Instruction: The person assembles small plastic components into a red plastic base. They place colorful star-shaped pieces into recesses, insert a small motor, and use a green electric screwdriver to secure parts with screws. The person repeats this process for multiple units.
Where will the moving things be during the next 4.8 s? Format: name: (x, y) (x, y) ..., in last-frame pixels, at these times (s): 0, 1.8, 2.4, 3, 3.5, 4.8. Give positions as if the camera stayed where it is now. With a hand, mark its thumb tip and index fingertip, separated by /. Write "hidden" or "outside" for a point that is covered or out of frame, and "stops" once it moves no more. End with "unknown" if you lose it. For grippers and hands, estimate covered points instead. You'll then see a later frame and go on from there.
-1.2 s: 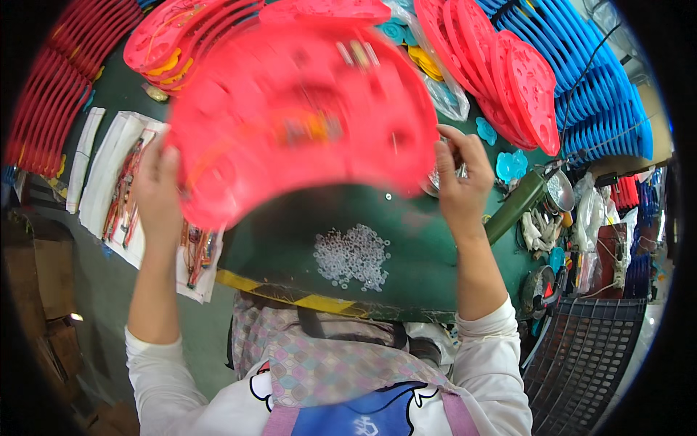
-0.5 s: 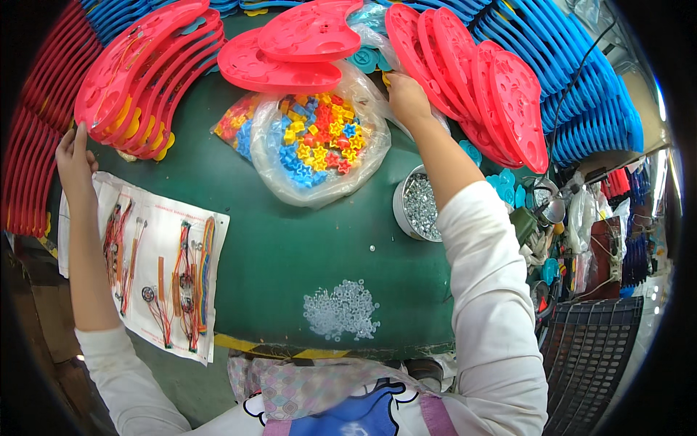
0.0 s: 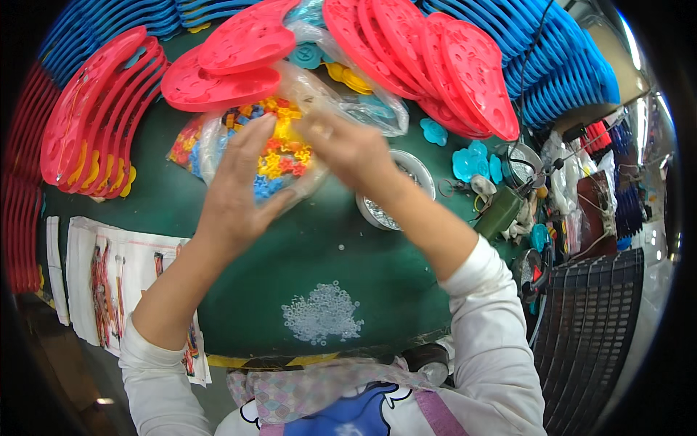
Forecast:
red plastic base: (248, 39) (324, 220) (307, 268) (299, 275) (302, 275) (302, 287)
yellow plastic flower piece: (290, 129) (230, 319) hidden hidden hidden hidden
left hand: (279, 173)/(277, 131) (170, 281)/(182, 262) (223, 319)/(203, 297) (220, 315)/(199, 295) (269, 333)/(269, 324) (294, 255)/(290, 238)
right hand: (315, 145)/(302, 129) (396, 288)/(397, 272) (389, 281)/(392, 255) (384, 281)/(389, 253) (389, 273)/(399, 235) (326, 303)/(322, 291)

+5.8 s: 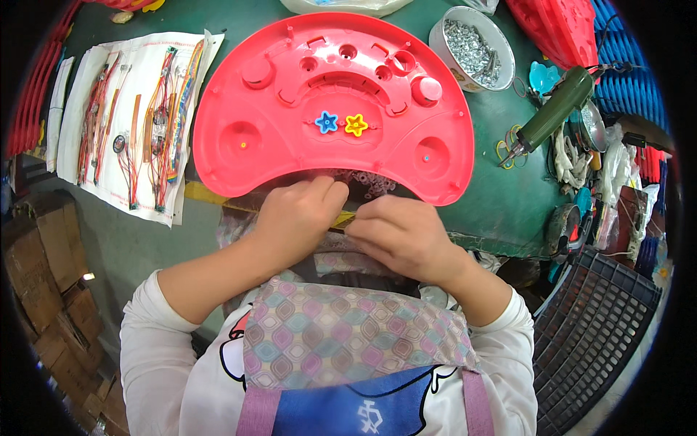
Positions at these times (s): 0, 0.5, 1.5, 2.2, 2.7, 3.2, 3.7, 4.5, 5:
green electric screwdriver: (553, 111) (553, 111) (555, 116) (563, 169) (468, 244) (508, 253) (516, 248) (515, 214) (530, 214)
wired circuit strip with small round motor: (131, 133) (131, 133) (131, 133) (131, 133) (131, 133) (131, 133) (131, 133) (145, 115) (103, 102)
left hand: (330, 209)/(329, 202) (324, 143)/(328, 133) (319, 125)/(319, 119) (313, 121)/(311, 112) (324, 138)/(324, 127) (352, 190)/(352, 179) (362, 192)/(356, 180) (150, 118)/(141, 124) (69, 98)/(91, 86)
right hand: (360, 237)/(357, 227) (365, 130)/(362, 121) (569, 114)/(582, 118) (608, 198)/(565, 94) (447, 315)/(427, 139) (519, 342)/(515, 171) (532, 339)/(531, 166) (531, 335)/(473, 91) (560, 323)/(511, 98)

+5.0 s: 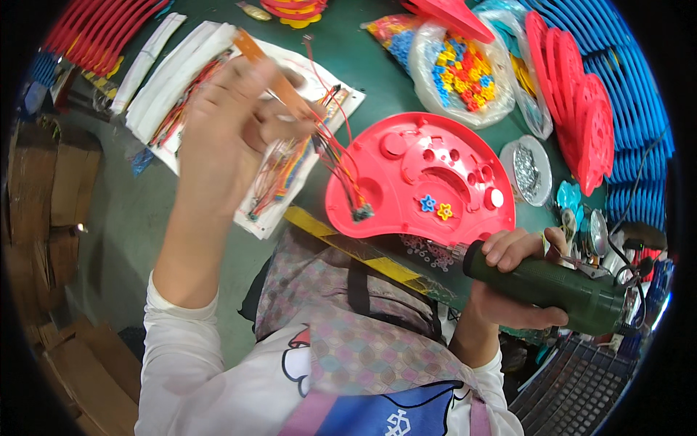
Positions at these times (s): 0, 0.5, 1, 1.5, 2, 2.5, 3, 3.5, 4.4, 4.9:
green electric screwdriver: (547, 287) (559, 286) (552, 266) (539, 241) (540, 234) (549, 269) (516, 293) (544, 307) (549, 246) (539, 243)
wired circuit strip with small round motor: (292, 100) (425, 198) (436, 209) (431, 209) (434, 209) (439, 210) (440, 207) (366, 165) (408, 191) (429, 204)
left hand: (257, 67)/(277, 73) (409, 201)/(414, 188) (420, 210)/(429, 198) (418, 213)/(425, 205) (420, 213)/(426, 204) (421, 210)/(425, 200) (427, 208)/(429, 195) (434, 254)/(442, 247) unknown
right hand: (562, 343)/(553, 222) (576, 338)/(572, 226) (562, 318)/(557, 201) (522, 270)/(499, 173) (533, 262)/(497, 166) (567, 320)/(546, 201) (505, 341)/(502, 233) (545, 364)/(564, 258) (551, 279)/(523, 182) (545, 304)/(521, 174)

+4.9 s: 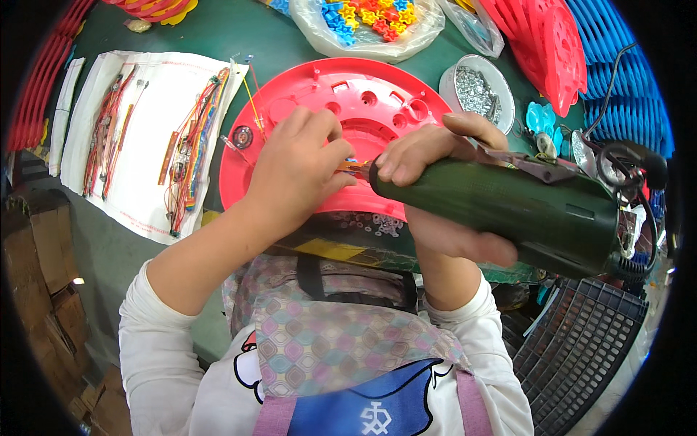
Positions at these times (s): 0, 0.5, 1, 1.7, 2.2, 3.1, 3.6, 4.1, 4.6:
green electric screwdriver: (495, 207) (457, 181) (498, 159) (552, 209) (584, 234) (580, 195) (592, 242) (589, 233) (585, 235)
wired circuit strip with small round motor: (351, 167) (248, 137) (342, 167) (364, 169) (356, 171) (342, 170) (338, 169) (351, 181) (348, 144)
dirty white work glove: (557, 179) (557, 179) (557, 179) (557, 179) (557, 179) (557, 179) (572, 182) (571, 180) (559, 175)
left hand: (345, 174)/(339, 163) (334, 165)/(333, 155) (244, 158)/(246, 125) (430, 137)/(428, 132) (404, 109)/(409, 94) (388, 113)/(401, 103) (385, 117)/(398, 104) (400, 127)/(411, 118) (468, 189)/(477, 174)
right hand: (515, 292)/(451, 106) (453, 251)/(363, 87) (557, 228)/(462, 76) (586, 254)/(552, 146) (596, 272)/(593, 190) (589, 186)/(582, 175) (599, 238)/(597, 221) (594, 229)/(592, 209) (597, 285)/(602, 195)

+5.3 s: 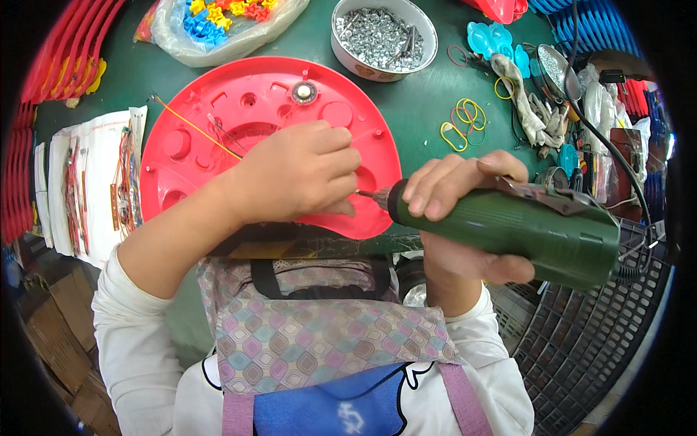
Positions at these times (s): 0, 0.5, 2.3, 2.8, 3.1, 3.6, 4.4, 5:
red plastic base: (267, 147) (267, 147) (267, 147) (267, 147) (267, 147) (272, 145) (267, 155) (271, 187)
green electric screwdriver: (503, 227) (484, 223) (558, 165) (259, 213) (181, 246) (183, 197) (514, 93) (483, 51)
left hand: (339, 208)/(336, 182) (334, 216)/(333, 184) (368, 160)/(374, 135) (220, 206)/(204, 200) (202, 213)/(183, 202) (190, 194)/(175, 168) (172, 207)/(149, 170) (256, 101)/(252, 95)
right hand: (530, 308)/(492, 151) (486, 291)/(449, 151) (598, 171)/(564, 109) (270, 252)/(214, 80) (144, 269)/(158, 129) (144, 225)/(162, 147) (544, 63)/outside (539, 71)/outside

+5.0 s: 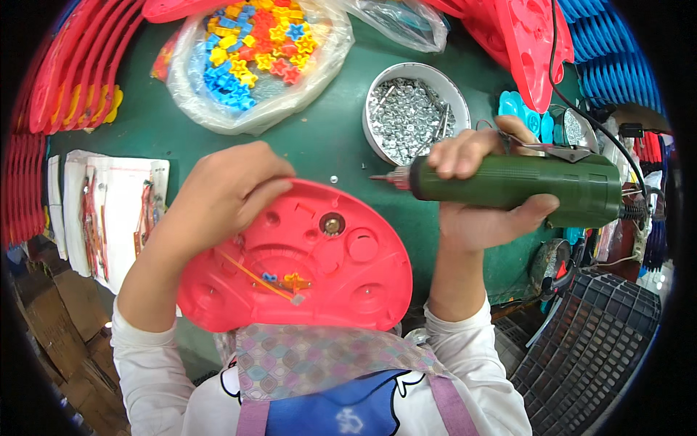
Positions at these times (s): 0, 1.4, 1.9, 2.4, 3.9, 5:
red plastic base: (294, 259) (307, 250) (306, 247) (306, 247) (310, 254) (310, 254)
green electric screwdriver: (514, 185) (522, 258) (517, 270) (510, 268) (524, 170) (487, 293)
left hand: (283, 183)/(279, 175) (352, 221)/(354, 206) (355, 229)/(355, 214) (351, 221)/(348, 202) (390, 136)/(388, 141) (335, 208)/(336, 199)
right hand: (559, 218)/(492, 107) (564, 340)/(543, 170) (561, 344)/(544, 192) (535, 339)/(516, 188) (544, 184)/(501, 100) (519, 362)/(503, 202)

